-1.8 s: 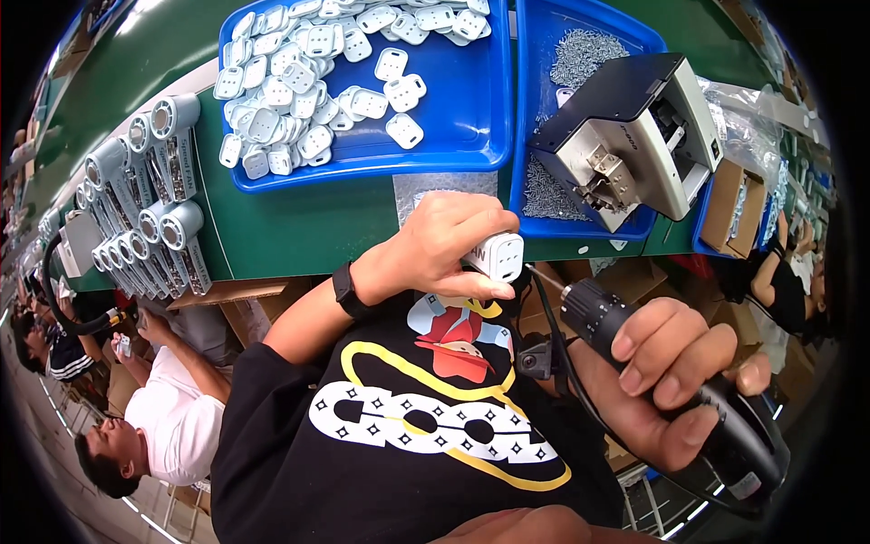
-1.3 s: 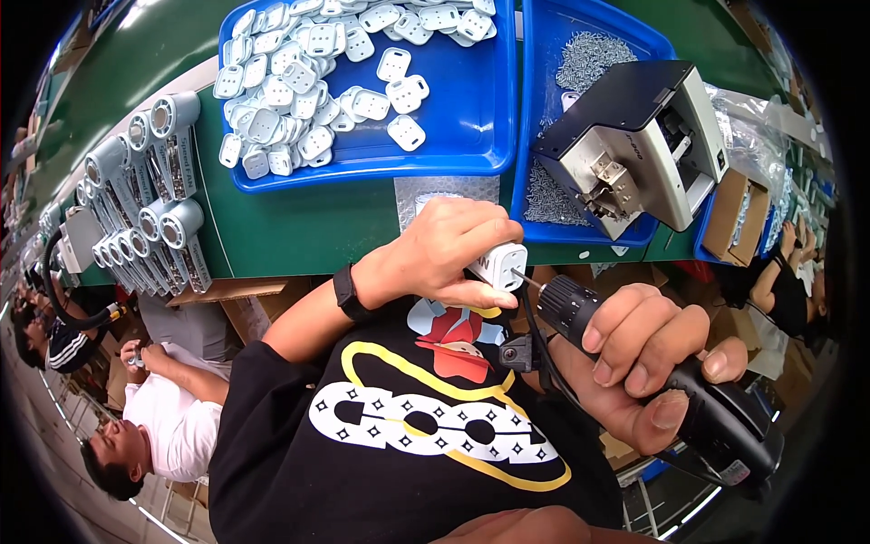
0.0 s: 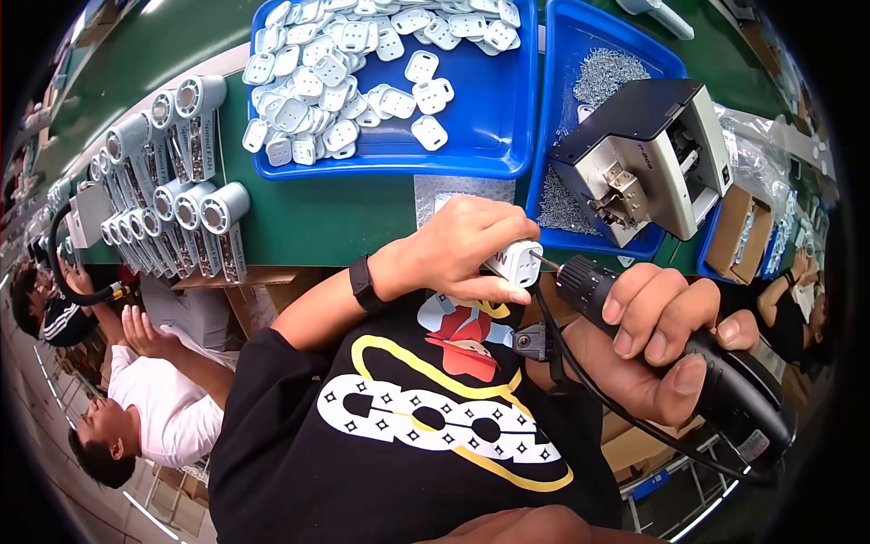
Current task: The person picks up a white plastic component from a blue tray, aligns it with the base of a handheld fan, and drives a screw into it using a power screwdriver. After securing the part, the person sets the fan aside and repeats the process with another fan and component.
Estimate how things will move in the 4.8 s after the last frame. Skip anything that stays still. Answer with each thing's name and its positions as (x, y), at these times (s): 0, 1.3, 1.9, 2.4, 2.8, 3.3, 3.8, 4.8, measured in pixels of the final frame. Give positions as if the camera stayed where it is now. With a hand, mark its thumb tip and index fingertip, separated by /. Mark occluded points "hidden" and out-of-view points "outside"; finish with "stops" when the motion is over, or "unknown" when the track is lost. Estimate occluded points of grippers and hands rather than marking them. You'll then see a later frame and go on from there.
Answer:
black power screwdriver: (680, 354) (503, 182) (671, 322) (670, 386) (661, 371) (715, 280) (659, 390) (420, 101)
pale blue handheld fan: (492, 250) (726, 77) stops
pale blue handheld fan: (227, 226) (228, 286) (479, 224) (478, 221) (477, 218) (484, 221) (479, 221) outside
white plastic end cap: hidden (451, 239) (496, 257) (512, 265) (522, 271) (522, 265) (522, 265) hidden
white plastic end cap: (430, 132) (430, 132) (430, 132) (430, 132) (430, 132) (430, 132) (430, 132) (428, 152)
left hand: (526, 311)/(530, 243) (284, 270)/(226, 261) (512, 297)/(519, 233) (525, 314)/(533, 236) (530, 320)/(537, 241) (530, 319)/(540, 236) (525, 326)/(539, 238) outside
right hand: (694, 396)/(740, 334) (442, 227)/(472, 154) (612, 278)/(657, 257) (694, 413)/(745, 366) (662, 438)/(717, 374) (719, 268)/(737, 263) (662, 454)/(720, 397) (427, 130)/(445, 89)

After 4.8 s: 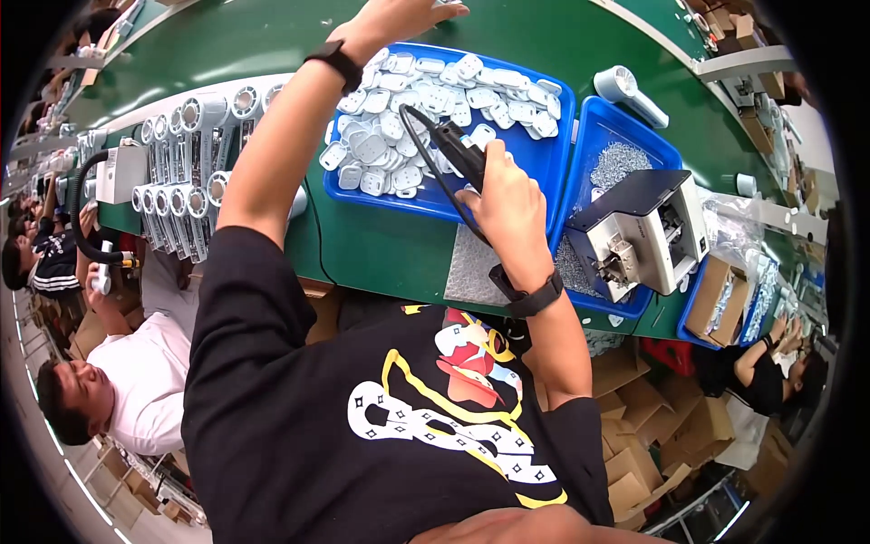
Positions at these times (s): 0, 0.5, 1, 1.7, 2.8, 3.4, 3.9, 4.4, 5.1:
black power screwdriver: (472, 163) (518, 177) (557, 303) (673, 344) (690, 312) (667, 347) (664, 339) (662, 369) (536, 152)
pale blue handheld fan: (438, 5) (717, 150) stops
pale blue handheld fan: (295, 204) (278, 233) (476, 289) (507, 290) (512, 292) (512, 297) (510, 298) (512, 292) (348, 13)
white plastic end cap: (480, 206) (479, 214) (503, 317) (530, 310) (538, 311) (540, 315) (539, 315) (536, 306) hidden
left hand: outside (291, 264)/(260, 248) (502, 338)/(512, 292) (529, 340)/(537, 290) (534, 342)/(542, 291) (537, 343)/(543, 293) (536, 343)/(542, 295) (537, 323)/(538, 294) outside/(420, 14)
right hand: (471, 189)/(493, 158) (480, 202)/(502, 161) (503, 313)/(541, 270) (681, 340)/(709, 325) (680, 281)/(698, 276) (683, 374)/(706, 334) (680, 361)/(705, 323) (675, 385)/(704, 357) (524, 181)/(550, 155)

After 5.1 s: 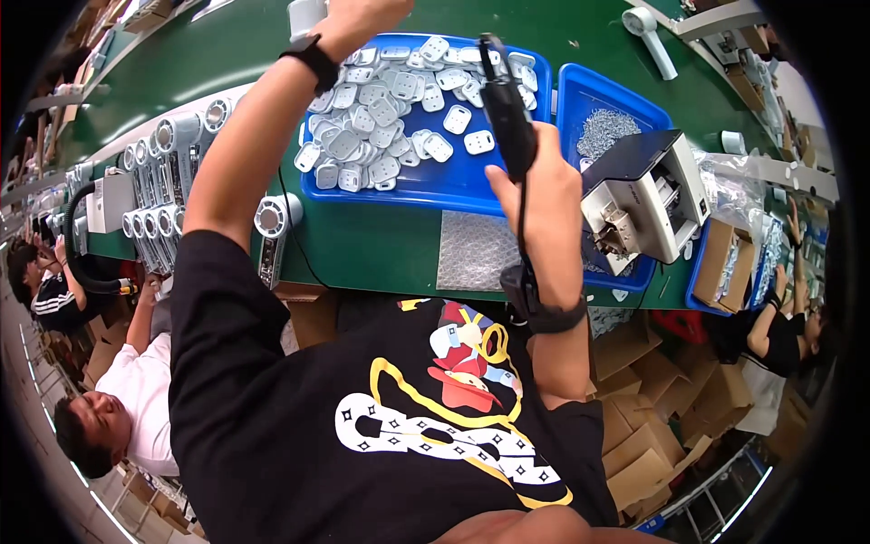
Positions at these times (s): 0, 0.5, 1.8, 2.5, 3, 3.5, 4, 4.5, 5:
black power screwdriver: (513, 129) (483, 106) (698, 273) (671, 316) (700, 291) (694, 272) stops
pale blue handheld fan: (310, 16) (705, 104) stops
pale blue handheld fan: (273, 234) (273, 234) (511, 254) stops
white plastic end cap: (478, 141) hidden (520, 293) (530, 299) stops
left hand: outside/(382, 8) (276, 210)/(241, 191) (532, 319)/(542, 262) (538, 326)/(546, 265) stops
right hand: (504, 161)/(528, 131) (481, 138)/(502, 111) (680, 234)/(702, 230) (682, 338)/(712, 298) (687, 249)/(707, 244) (681, 239)/(702, 232) (691, 245)/(718, 246) (693, 256)/(719, 248) (688, 244)/(713, 239)

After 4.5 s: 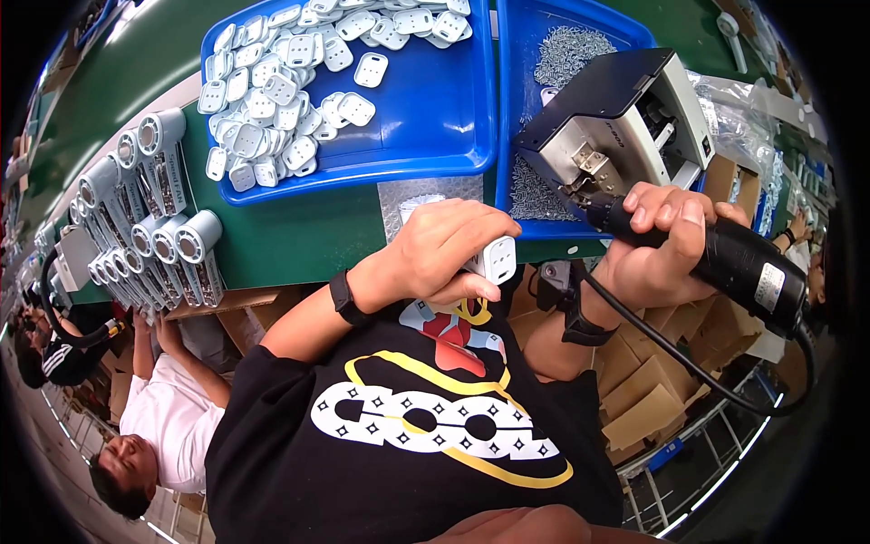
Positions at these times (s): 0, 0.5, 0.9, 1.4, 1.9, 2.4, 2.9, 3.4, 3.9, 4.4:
black power screwdriver: (707, 254) (705, 254) (713, 303) (707, 290) (704, 311) (673, 369) (682, 317) (666, 274) (662, 219) (670, 186)
pale blue handheld fan: (457, 234) (458, 236) (460, 235) (457, 235) (458, 236) (452, 235) (454, 231) (503, 291) (526, 121) outside
left hand: (503, 315)/(514, 228) (500, 315)/(510, 230) (497, 318)/(506, 230) (500, 317)/(509, 230) (499, 319)/(509, 230) (498, 310)/(507, 232) (496, 313)/(506, 234) (439, 266)/(453, 194) outside (549, 4)/(571, 8)
right hand: (704, 233)/(737, 223) (698, 217)/(730, 209) (703, 234)/(736, 232) (701, 238)/(739, 241) (702, 254)/(739, 255) (710, 397)/(752, 351) (695, 326)/(736, 267) (617, 279)/(649, 268) (645, 218)/(658, 203) (654, 175)/(677, 172)

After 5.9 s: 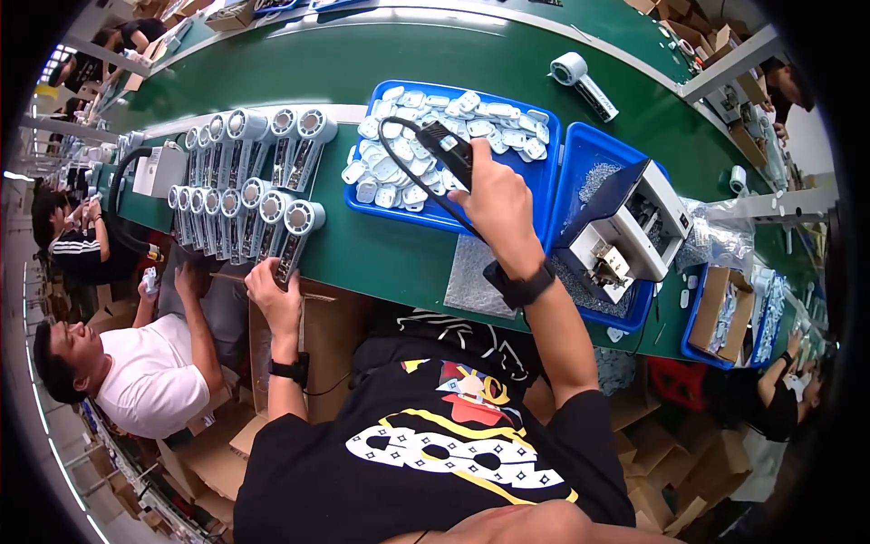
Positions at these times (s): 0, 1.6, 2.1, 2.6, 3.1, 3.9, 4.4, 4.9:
black power screwdriver: (458, 160) (665, 346) (637, 339) (640, 340) (640, 335) (682, 294) (670, 287) (649, 349)
pale blue handheld fan: (296, 237) (520, 266) (514, 268) (517, 268) stops
white plastic end cap: hidden (531, 309) (538, 311) (544, 310) stops
left hand: (286, 271)/(268, 259) (536, 342)/(548, 287) (541, 344)/(553, 291) stops
right hand: (460, 191)/(481, 155) (680, 388)/(699, 309) (645, 433)/(680, 308) (657, 433)/(691, 304) (659, 431)/(685, 297) (702, 325)/(711, 257) (688, 308)/(686, 259) (664, 433)/(684, 325)

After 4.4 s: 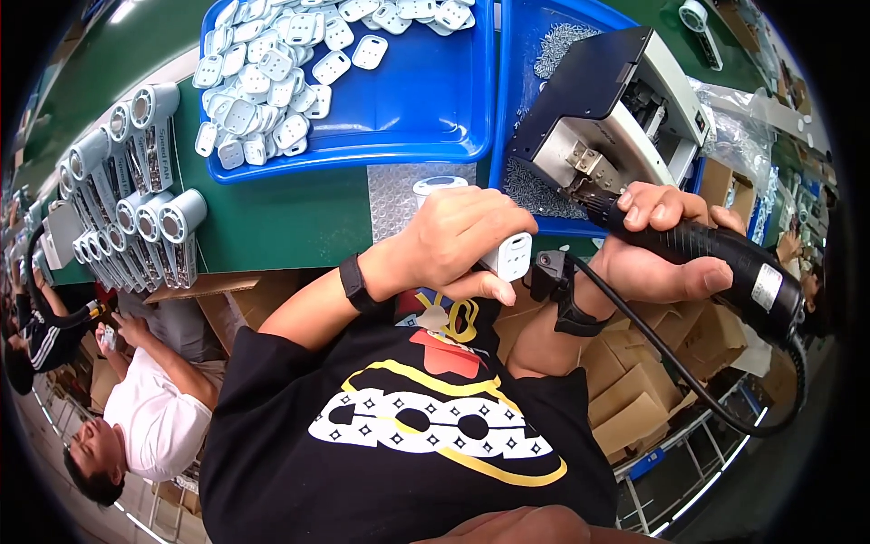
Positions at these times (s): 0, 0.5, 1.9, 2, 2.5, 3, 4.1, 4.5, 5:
black power screwdriver: (700, 254) (665, 385) (335, 20) (344, 32) (511, 239) (618, 269) (675, 375) (710, 277) (679, 372)
pale blue handheld fan: (468, 219) (470, 217) outside outside outside outside hidden hidden hidden
pale blue handheld fan: (182, 231) (182, 231) (185, 236) (187, 240) (336, 292) (438, 229) (453, 223) stops
white plastic end cap: hidden hidden hidden hidden (446, 313) (469, 259) (503, 257) (503, 255) (496, 255)
left hand: (513, 316)/(523, 226) (518, 312)/(528, 226) (186, 244)/(159, 251) (192, 260)/(172, 261) (276, 301)/(311, 217) (480, 271)/(490, 231) (507, 243)/(514, 229) (503, 240)/(510, 229) (497, 238)/(505, 229)
right hand: (725, 313)/(720, 205) (656, 502)/(720, 387) (349, 56)/outside (334, 92)/(369, 7) (435, 311)/(451, 179) (563, 288)/(615, 218) (656, 494)/(731, 357) (733, 335)/(743, 244) (696, 497)/(760, 365)

